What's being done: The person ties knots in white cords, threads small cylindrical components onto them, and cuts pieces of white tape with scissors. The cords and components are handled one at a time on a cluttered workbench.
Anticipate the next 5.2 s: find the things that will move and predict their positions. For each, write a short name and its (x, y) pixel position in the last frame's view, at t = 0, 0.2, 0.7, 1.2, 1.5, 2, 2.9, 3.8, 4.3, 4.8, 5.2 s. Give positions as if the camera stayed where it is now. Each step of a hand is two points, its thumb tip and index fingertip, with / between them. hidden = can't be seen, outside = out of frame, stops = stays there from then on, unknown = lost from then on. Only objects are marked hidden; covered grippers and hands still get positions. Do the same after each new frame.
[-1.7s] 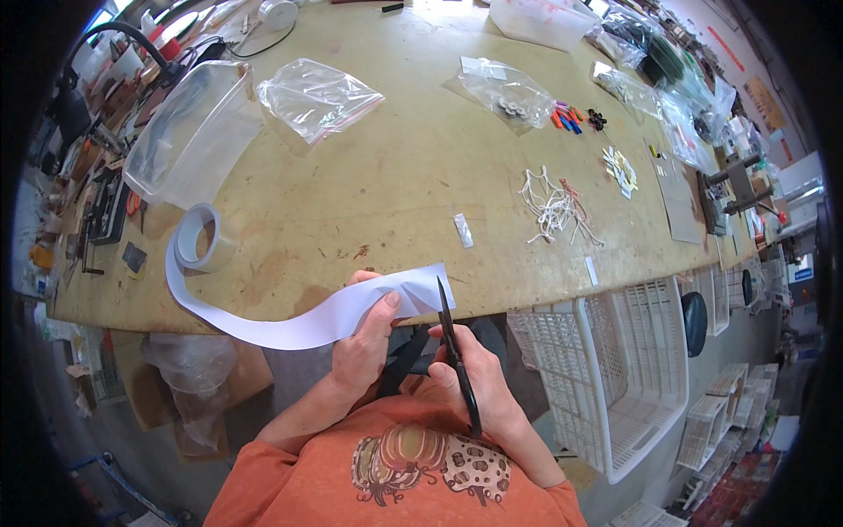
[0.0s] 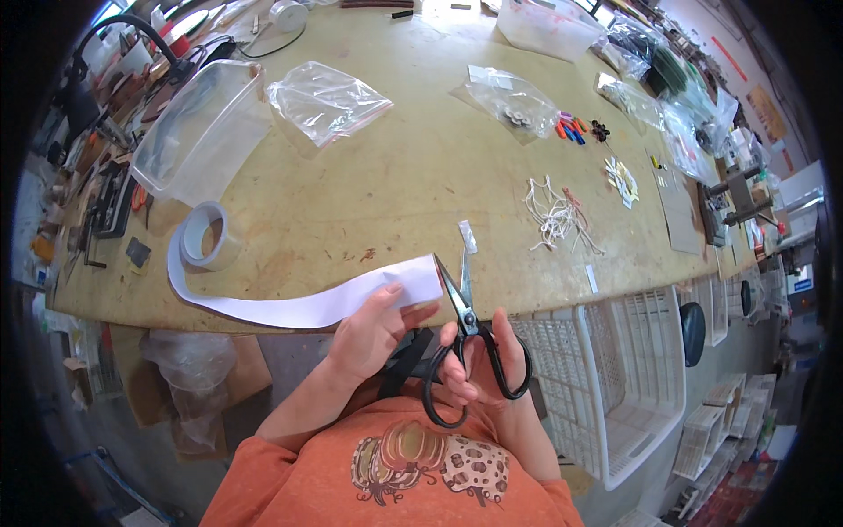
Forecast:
black scissors: (469, 324) (473, 324) (502, 314) (475, 322) (471, 335) (450, 346) (445, 346) (443, 341) (442, 342) (470, 324) (474, 326)
white tape roll with loose strip: (277, 312) (283, 301) (285, 301) (296, 338) (281, 334) (276, 326) (278, 322) (278, 324) (278, 325) (258, 328) (213, 267)
small cut tape piece: hidden (449, 275) (442, 256) (435, 238) stops
small cut tape piece: hidden hidden hidden hidden hidden hidden hidden hidden (436, 282) (449, 267) (442, 273)
left hand: (389, 284)/(411, 268) (413, 280)/(452, 275) (413, 255)/(423, 252) (430, 324)/(428, 323) (405, 296)/(407, 294) (402, 297)/(403, 298) (402, 293)/(400, 297) (403, 292)/(403, 293) (402, 291)/(401, 294) (372, 266)/(391, 249) (431, 280)/(438, 275)
right hand: (502, 310)/(443, 335) (507, 302)/(471, 338) (521, 310)/(473, 319) (453, 331)/(448, 329) (451, 344)/(449, 329) (430, 358)/(441, 335) (423, 353)/(435, 332) (420, 350)/(434, 338) (417, 347)/(433, 342) (499, 303)/(455, 331) (501, 303)/(474, 341)

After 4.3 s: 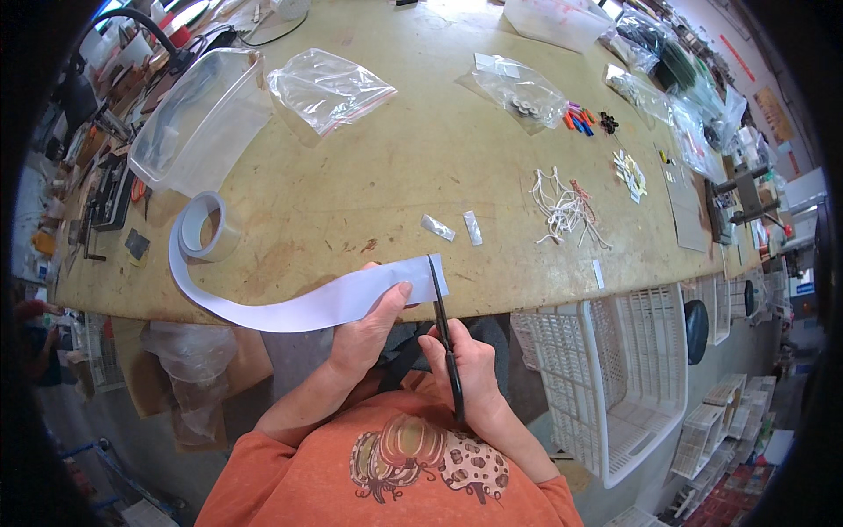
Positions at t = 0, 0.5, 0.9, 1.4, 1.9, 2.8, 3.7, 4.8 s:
black scissors: (445, 336) (474, 318) (478, 321) (497, 318) (514, 325) (502, 325) (487, 332) (497, 335)
white tape roll with loose strip: (277, 318) (255, 321) (210, 259) stops
small cut tape piece: (440, 274) (454, 260) (446, 266) (469, 264) (437, 225) (413, 245) (441, 235) (455, 323)
left hand: (405, 284)/(403, 286) (373, 257)/(394, 239) (435, 273)/(441, 267) (443, 263)/(449, 265) (431, 235)/(429, 234) (369, 276)/(392, 244) (441, 242)/(432, 231) (440, 321)/(449, 309)
right hand: (419, 341)/(435, 336) (504, 298)/(458, 326) (507, 298)/(478, 337) (524, 299)/(496, 336) (540, 307)/(510, 337) (521, 322)/(487, 329) (470, 343)/(455, 334) (482, 335)/(469, 329)

